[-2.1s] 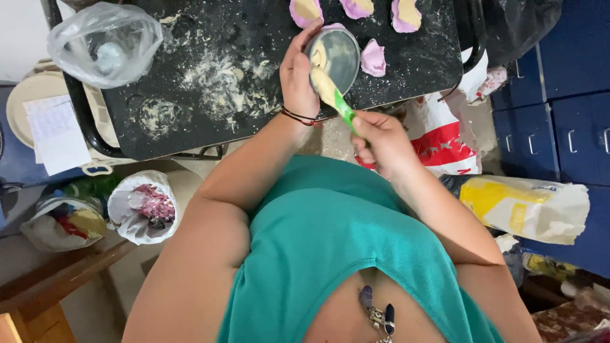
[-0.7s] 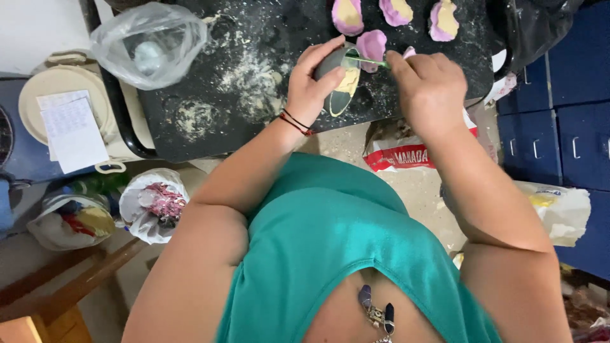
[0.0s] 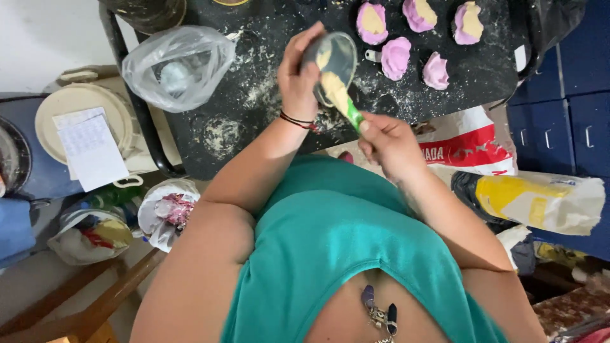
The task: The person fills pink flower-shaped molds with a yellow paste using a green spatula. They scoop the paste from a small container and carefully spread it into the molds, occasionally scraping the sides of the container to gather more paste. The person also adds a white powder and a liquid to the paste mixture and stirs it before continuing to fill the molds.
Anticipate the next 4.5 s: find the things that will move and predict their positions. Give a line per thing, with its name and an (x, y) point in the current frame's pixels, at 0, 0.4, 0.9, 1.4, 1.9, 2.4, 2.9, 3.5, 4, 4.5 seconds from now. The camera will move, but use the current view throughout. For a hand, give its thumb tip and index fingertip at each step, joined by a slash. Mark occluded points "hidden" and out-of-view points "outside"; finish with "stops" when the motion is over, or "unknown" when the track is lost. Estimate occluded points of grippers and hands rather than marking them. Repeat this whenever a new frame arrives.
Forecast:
small clear mixing cup: (331, 65) (336, 82) (342, 81) (340, 83) (336, 80) (339, 80) (340, 82) (341, 81) (340, 82) (336, 81)
green spatula: (347, 107) (406, 17) (402, 18) (396, 16) (393, 18) (393, 28) (391, 30) (398, 27) (396, 23) (392, 27)
left hand: (313, 66)/(321, 34) (314, 66)/(321, 52) stops
right hand: (363, 123)/(353, 115) (417, 34)/(411, 38) (426, 36)/(415, 17) (418, 34)/(407, 23) (419, 45)/(410, 35) (403, 46)/(411, 50) (402, 42)/(405, 45) (423, 46)/(412, 34) (422, 46)/(412, 24) (402, 41)/(403, 33)

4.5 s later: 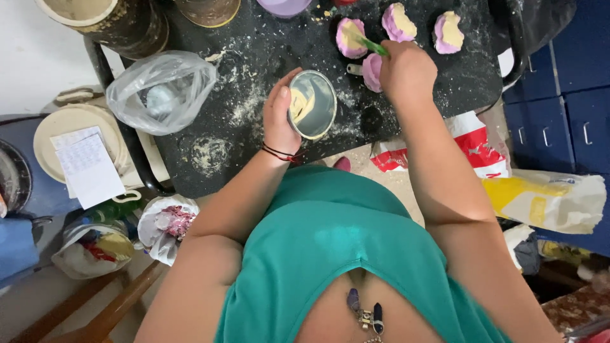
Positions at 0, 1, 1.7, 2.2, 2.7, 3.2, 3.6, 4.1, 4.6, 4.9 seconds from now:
small clear mixing cup: (312, 104) (301, 138) (369, 144) (347, 152) stops
green spatula: (370, 44) (340, 127) (395, 113) (429, 97) (446, 102) (430, 91) (331, 129) (318, 125) (332, 127) (349, 120)
brown powder jar with white rim: (105, 21) (105, 21) hidden hidden hidden (166, 67) (279, 125) (285, 129) (288, 128) (289, 125)
left hand: (287, 90)/(300, 73) (282, 93)/(305, 80) (330, 130)/(322, 109) (217, 89)/(201, 74) unknown
right hand: (381, 57)/(382, 48) (356, 134)/(360, 153) (396, 125)/(386, 133) (432, 110)/(421, 114) (435, 124)/(434, 117) (438, 125)/(446, 113) (351, 137)/(351, 126) (325, 122)/(317, 118) (352, 111)/(345, 114) (380, 106)/(371, 110)

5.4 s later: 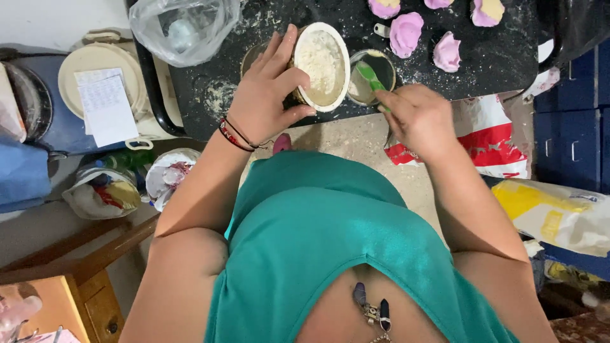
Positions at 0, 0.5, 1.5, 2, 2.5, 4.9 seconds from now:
green spatula: (375, 84) (332, 80) (407, 63) (401, 73) (343, 82) (357, 94)
brown powder jar with white rim: (305, 69) (306, 77) (304, 69) (302, 68) (304, 75) outside
left hand: (316, 110)/(301, 89) (323, 117)/(308, 98) (320, 110)/(302, 89) (317, 108)/(299, 90) (318, 114)/(305, 96) outside
right hand: (385, 99)/(378, 91) (341, 80)/(336, 73) (442, 56)/(433, 56) (417, 90)/(411, 80) (358, 71)/(349, 72) (388, 19)/(381, 13)

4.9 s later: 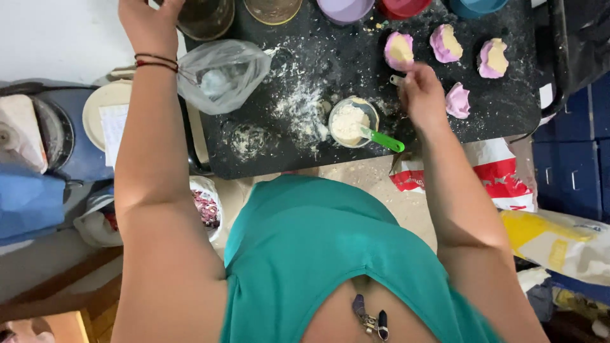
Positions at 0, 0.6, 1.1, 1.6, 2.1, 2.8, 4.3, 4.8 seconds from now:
green spatula: (378, 138) (378, 138) (378, 138) (378, 138) (378, 138) (378, 138) (387, 125) (369, 137)
purple plastic bowl: (345, 9) (343, 3) (401, 72) (399, 102) (398, 100) (395, 96) hidden hidden
left hand: outside (207, 32)/(178, 7) (330, 125)/(331, 108) (326, 130)/(326, 108) (330, 152)/(329, 125) (326, 154)/(324, 126) (353, 153)/(345, 90) (350, 158)/(351, 99)
right hand: (407, 76)/(400, 71) (347, 25)/(350, 20) (406, 109)/(415, 100) (408, 134)/(415, 127) (409, 129)/(413, 124) (406, 128)/(413, 121) (382, 123)/(379, 116) (355, 143)/(352, 140)

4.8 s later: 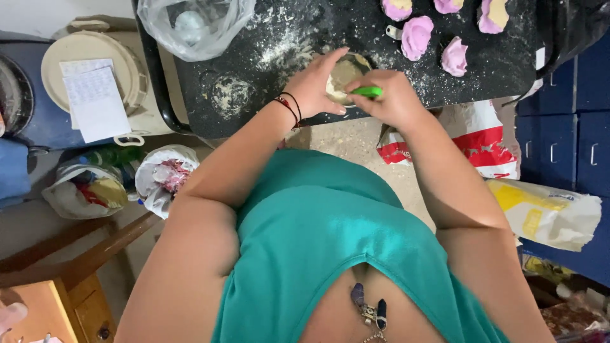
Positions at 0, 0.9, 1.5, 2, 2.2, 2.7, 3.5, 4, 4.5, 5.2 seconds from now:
green spatula: (363, 91) (375, 81) (366, 85) (367, 90) (357, 74) (367, 101) stops
purple plastic bowl: hidden hidden hidden hidden hidden hidden outside (391, 47) (386, 47) (390, 41)
left hand: (343, 116)/(345, 49) (343, 112)/(343, 51) (342, 108)/(343, 47) (344, 109)/(344, 47) (347, 103)/(345, 49) (339, 112)/(338, 40) (311, 123)/(308, 88) (327, 123)/(322, 95) (324, 127)/(323, 103) (318, 130)/(319, 106)
right hand: (348, 96)/(346, 93) (359, 87)/(357, 83) (353, 91)/(349, 90) (357, 91)/(352, 92) (343, 74)/(340, 80) (401, 48)/(371, 23) (379, 26)/(394, 23) (403, 83)/(412, 75) (399, 82)/(407, 74) (401, 77)/(410, 73)

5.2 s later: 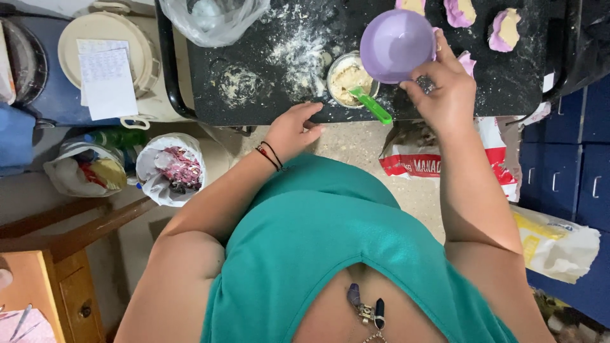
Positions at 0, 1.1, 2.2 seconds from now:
green spatula: (372, 106) (372, 106) (382, 76)
left hand: (319, 128)/(323, 105) (320, 114)/(316, 73) (345, 115)/(348, 53)
right hand: (405, 83)/(414, 79) (393, 85)/(390, 38) (372, 81)/(369, 74)

